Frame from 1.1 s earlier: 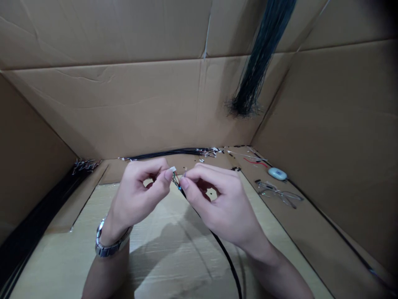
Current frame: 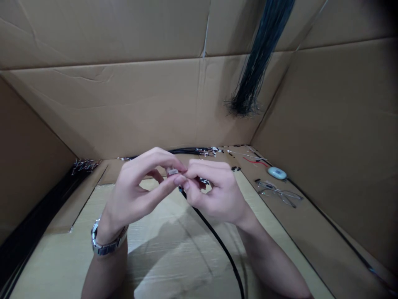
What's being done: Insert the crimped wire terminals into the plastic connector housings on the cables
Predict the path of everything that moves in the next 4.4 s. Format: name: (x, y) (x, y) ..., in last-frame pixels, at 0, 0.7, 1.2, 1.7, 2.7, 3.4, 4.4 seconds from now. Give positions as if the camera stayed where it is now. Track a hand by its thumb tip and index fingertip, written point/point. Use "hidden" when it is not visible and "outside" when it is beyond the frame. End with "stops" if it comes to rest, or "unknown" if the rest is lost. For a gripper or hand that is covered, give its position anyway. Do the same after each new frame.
black cable with white connector: (221, 243) (228, 244) (227, 251) (231, 259) (224, 250) (225, 256) (215, 241)
left hand: (182, 179)/(185, 172) (180, 179)/(180, 177) (167, 197)/(164, 220) (172, 205)/(164, 231) (177, 180)/(159, 209) (173, 185)/(149, 208) (182, 182)/(171, 194)
right hand: (181, 180)/(191, 194) (190, 178)/(191, 195) (181, 190)/(186, 206) (182, 200)/(187, 222) (180, 191)/(188, 208) (171, 191)/(179, 208) (181, 183)/(181, 196)

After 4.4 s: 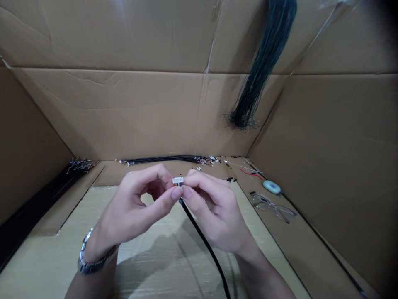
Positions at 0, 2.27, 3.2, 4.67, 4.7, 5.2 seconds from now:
black cable with white connector: (210, 250) (212, 255) (159, 184) (161, 155) (161, 155) hidden
left hand: (181, 189)/(169, 200) (184, 157)/(181, 162) (113, 107)/(114, 106) unknown
right hand: (180, 190)/(179, 203) (185, 212)/(189, 177) (177, 231)/(168, 236) (191, 147)/(192, 142) (190, 151)/(192, 145) (207, 211)/(207, 205)

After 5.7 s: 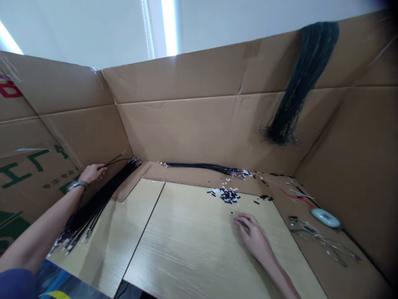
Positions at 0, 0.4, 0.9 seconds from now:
black cable with crimped wires: (82, 188) (73, 176) (160, 181)
black cable with crimped wires: (85, 189) (70, 182) (152, 189)
left hand: (109, 161)/(109, 159) (95, 144)/(98, 145) (164, 142)/(169, 141)
right hand: (234, 221)/(235, 219) (234, 225)/(231, 225) (194, 217)/(192, 204)

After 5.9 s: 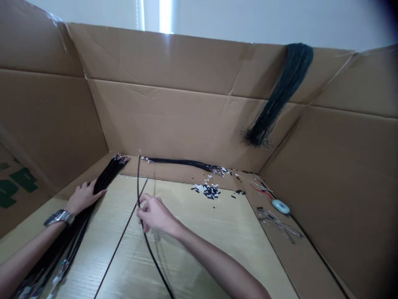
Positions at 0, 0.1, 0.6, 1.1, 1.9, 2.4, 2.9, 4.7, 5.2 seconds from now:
black cable with crimped wires: (147, 241) (154, 243) (153, 222) stops
thin bundle of black cables: (183, 163) (183, 163) (182, 162) (181, 163) (181, 162) (157, 116) (42, 202) hidden (56, 202)
thick bundle of black cables: hidden (82, 216) (91, 219) (94, 225) (92, 219) stops
right hand: (133, 214)/(134, 211) (141, 220)/(143, 216) (173, 163)/(174, 159) (176, 167)/(177, 163) (176, 165)/(176, 161) (148, 118)/(150, 115) (60, 168)/(69, 166) unknown

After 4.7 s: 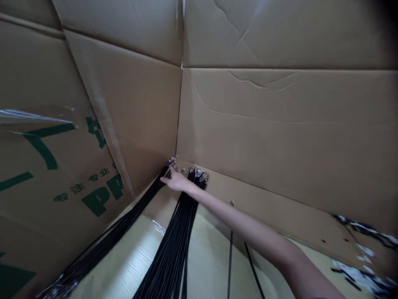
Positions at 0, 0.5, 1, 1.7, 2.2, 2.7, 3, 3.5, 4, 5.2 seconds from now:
thick bundle of black cables: (174, 245) (174, 245) (174, 245) (165, 263) (162, 259) (161, 269) (158, 262) (206, 241) stops

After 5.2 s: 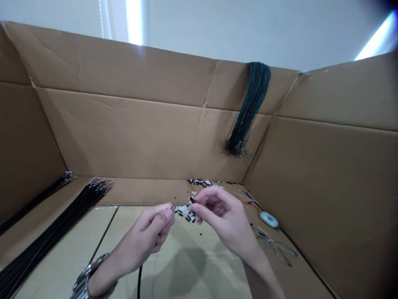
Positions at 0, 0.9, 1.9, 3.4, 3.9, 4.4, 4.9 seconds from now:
black cable with crimped wires: (140, 274) (139, 281) (132, 297) (159, 246) (144, 291) (137, 268) outside
small black sleeve: (192, 200) hidden (184, 241) (182, 232) (183, 220) stops
left hand: (176, 206)/(163, 226) (183, 226)/(174, 256) (183, 241)/(167, 270) (177, 241)/(185, 234) (177, 243)/(179, 222) (177, 236)/(179, 240) (177, 227)/(182, 226)
right hand: (190, 204)/(193, 204) (189, 231)/(180, 226) (183, 240)/(180, 243) (186, 236)/(177, 236) (185, 222)/(177, 225) (186, 220)/(184, 224) (186, 215)/(190, 232)

